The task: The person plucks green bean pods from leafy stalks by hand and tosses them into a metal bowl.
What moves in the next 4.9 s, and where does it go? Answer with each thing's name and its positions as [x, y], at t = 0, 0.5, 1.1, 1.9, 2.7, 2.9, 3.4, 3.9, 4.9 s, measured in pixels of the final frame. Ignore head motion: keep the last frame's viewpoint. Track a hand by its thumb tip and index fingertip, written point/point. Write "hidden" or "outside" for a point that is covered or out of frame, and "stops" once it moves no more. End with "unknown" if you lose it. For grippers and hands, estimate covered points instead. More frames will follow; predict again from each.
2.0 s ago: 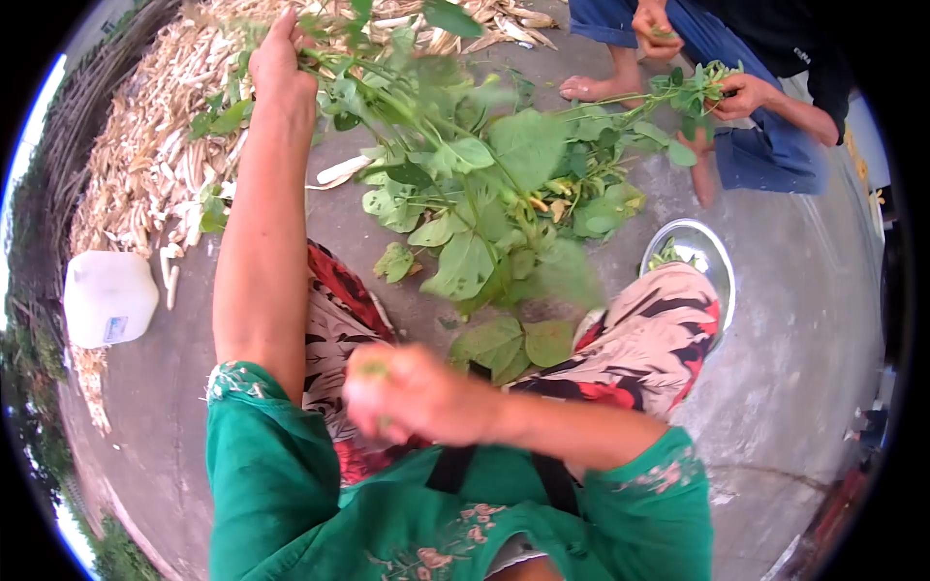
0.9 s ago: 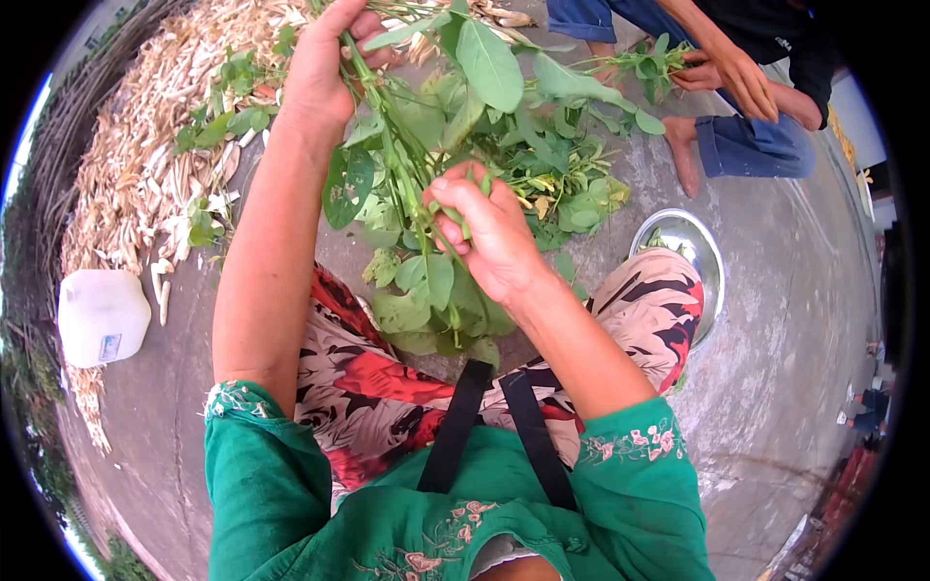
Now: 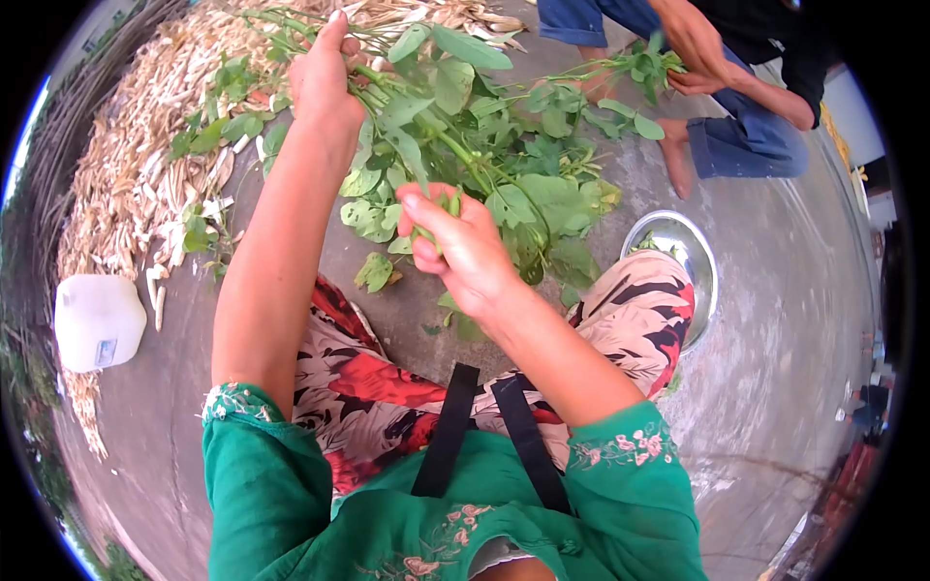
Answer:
leafy bean stalk: [450, 145] [454, 160] [418, 147] [400, 164] [187, 95] [205, 142] [351, 73] stops
handful of green bean pods: [440, 218] [442, 197] [595, 235] [685, 296] hidden hidden hidden hidden hidden
left hand: [338, 19]/[341, 32] [390, 25]/[387, 44] [317, 40]/[318, 49] [327, 20]/[328, 32] [50, 179]/[59, 173] [129, 253]/[139, 250] [267, 309]/[296, 298] [338, 244]/[337, 203] [422, 188]/[432, 173]
right hand: [412, 196]/[407, 193] [450, 167]/[442, 180] [612, 195]/[566, 220] [701, 293]/[708, 293] [664, 127]/[642, 99] [576, 171]/[565, 149] [553, 285]/[547, 261] [558, 310]/[553, 293] [565, 316]/[561, 308]

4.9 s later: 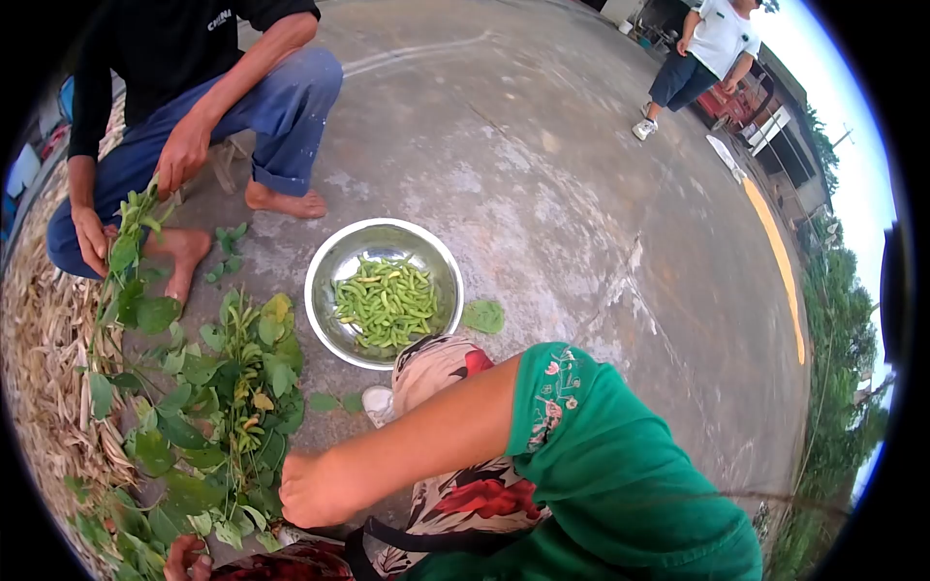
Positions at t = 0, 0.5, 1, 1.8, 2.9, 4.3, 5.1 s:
leafy bean stalk with green pods: [240, 399] [240, 399] [240, 399] [240, 399] [203, 441] [202, 448] [167, 450]
left hand: [201, 563]/[192, 541] [197, 551]/[189, 531] [190, 537]/[183, 523] [197, 532]/[195, 527] [145, 454]/[150, 449] [112, 503]/[99, 481] [214, 451]/[218, 447]
right hand: [325, 508]/[318, 504] [324, 511]/[316, 499] [315, 507]/[307, 497] [322, 524]/[311, 520] [332, 518]/[321, 516] [219, 438]/[220, 422] [198, 456]/[202, 444]

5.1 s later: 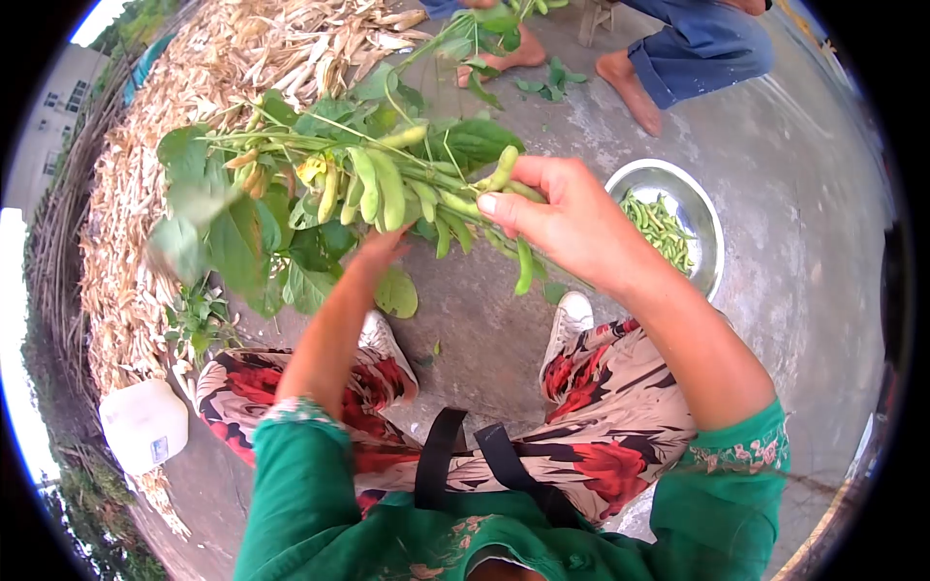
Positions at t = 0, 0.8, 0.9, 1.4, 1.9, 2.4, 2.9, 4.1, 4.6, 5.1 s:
leafy bean stalk with green pods: [363, 167] [423, 30] [437, 10] [392, 25] [339, 86] [344, 67] [348, 202] [303, 257] stops
bean stalk with yellow leaf and brown pods: [341, 261] [379, 250] [319, 261] [157, 279] [154, 250] [159, 270] [154, 272] [288, 178] [327, 193] [280, 167]
left hand: [405, 208]/[406, 208] [380, 249]/[393, 252] [309, 251]/[326, 249] [128, 300]/[135, 285] [139, 238]/[145, 232] [148, 262]/[153, 263] [156, 264]/[158, 251] [276, 275]/[276, 229] [283, 278]/[286, 242] [222, 252]/[226, 230]
right hand: [487, 204]/[485, 197] [476, 114]/[475, 109] [473, 104]/[469, 105] [447, 97]/[448, 107] [402, 129]/[413, 139] [395, 103]/[400, 97] [394, 192]/[401, 167] [266, 259]/[276, 264] [284, 277]/[307, 277] [325, 212]/[329, 216]

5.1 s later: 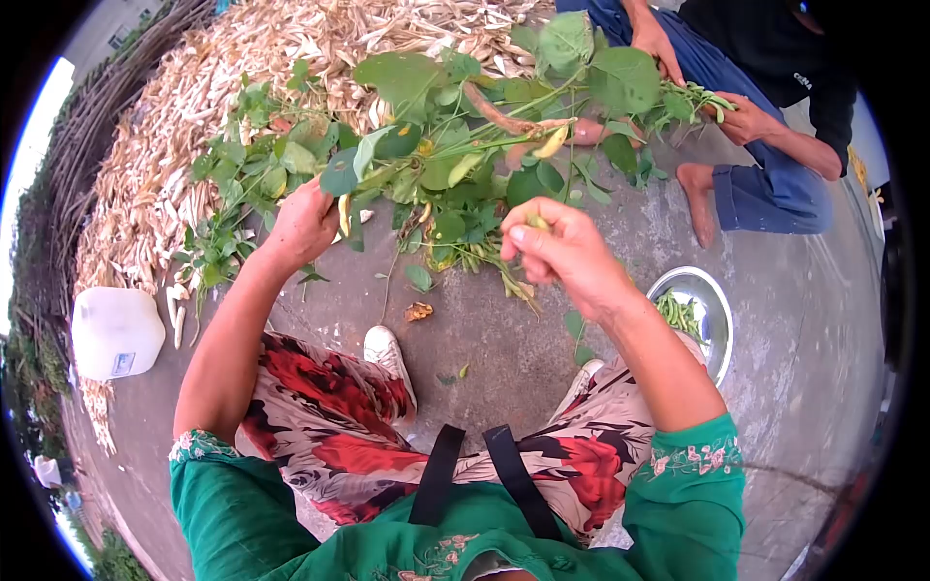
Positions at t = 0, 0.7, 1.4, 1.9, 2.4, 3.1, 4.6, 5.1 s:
bean stalk with yellow leaf and brown pods: [436, 153] [437, 175] [387, 162] [424, 186] [414, 184] [413, 189] [382, 181] [377, 175]
handful of green and brown bean pods: [536, 225] [551, 240] [568, 257] [565, 244] [561, 232] [568, 225] [563, 262] [566, 268]
left hand: [336, 203]/[350, 184] [348, 197]/[343, 186] [305, 188]/[296, 184] [341, 193]/[335, 189] [334, 191]/[330, 183] [340, 191]/[339, 183] [314, 183]/[310, 174] [311, 183]/[311, 174]
right hand: [517, 227]/[510, 230] [463, 247]/[477, 264] [544, 261]/[531, 257] [509, 261]/[505, 238] [516, 243]/[515, 207] [534, 226]/[529, 214] [550, 234]/[521, 239] [533, 271]/[533, 278]

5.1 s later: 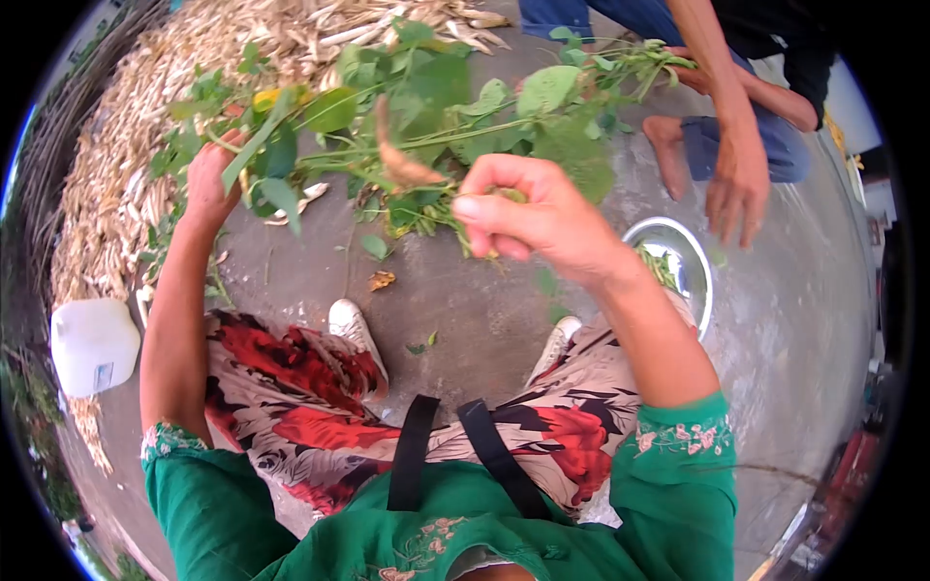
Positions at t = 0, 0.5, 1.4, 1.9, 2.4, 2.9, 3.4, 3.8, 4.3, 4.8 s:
bean stalk with yellow leaf and brown pods: [312, 138] [294, 125] [342, 148] [354, 166] [385, 121] [373, 133] [357, 154] [379, 171] [278, 99] [313, 81]
handful of green and brown bean pods: [506, 200] [568, 229] [532, 226] [486, 231] [521, 133] [524, 159] [460, 257] [475, 295] [541, 314] [736, 283]
left hand: [245, 154]/[245, 146] [217, 170]/[215, 158] [269, 154]/[266, 145] [291, 162]/[285, 156] [309, 149]/[305, 145] [303, 145]/[302, 138] [300, 141]/[299, 124] [330, 145]/[315, 139] [239, 143]/[236, 133] [282, 134]/[276, 136]
right hand: [464, 206]/[468, 217] [580, 248]/[570, 262] [494, 174]/[491, 229] [453, 289]/[453, 251] [501, 143]/[505, 148] [487, 185]/[514, 204] [424, 282]/[453, 262] [437, 346]/[475, 341] [564, 348]/[569, 349] [758, 248]/[736, 256]

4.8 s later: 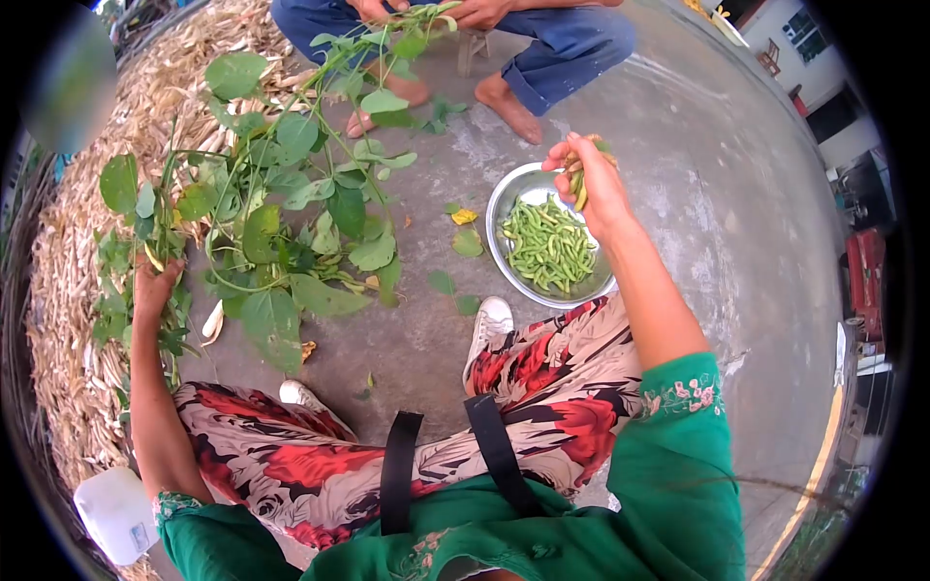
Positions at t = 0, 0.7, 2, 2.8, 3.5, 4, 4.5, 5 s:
bean stalk with yellow leaf and brown pods: [182, 211] [184, 196] [255, 186] [201, 232] [237, 206] [262, 232] [228, 207] [221, 230]
handful of green and brown bean pods: [581, 177] [507, 223] stops
handful of green bean pods: hidden hidden hidden [274, 329] [289, 263] [293, 267] [297, 272] [293, 220]
left hand: [178, 262]/[174, 266] [196, 216]/[208, 211] [226, 225]/[225, 199] [193, 252]/[188, 251] [232, 250]/[230, 244] [235, 250]/[232, 231] [237, 255]/[232, 248] [265, 291]/[259, 280]
right hand: [571, 135]/[557, 155] [482, 149]/[473, 138] [289, 191]/[281, 179] [251, 338]/[272, 352] [254, 244]/[252, 242] [238, 268]/[268, 297] [254, 267]/[258, 274] [254, 242]/[253, 221]

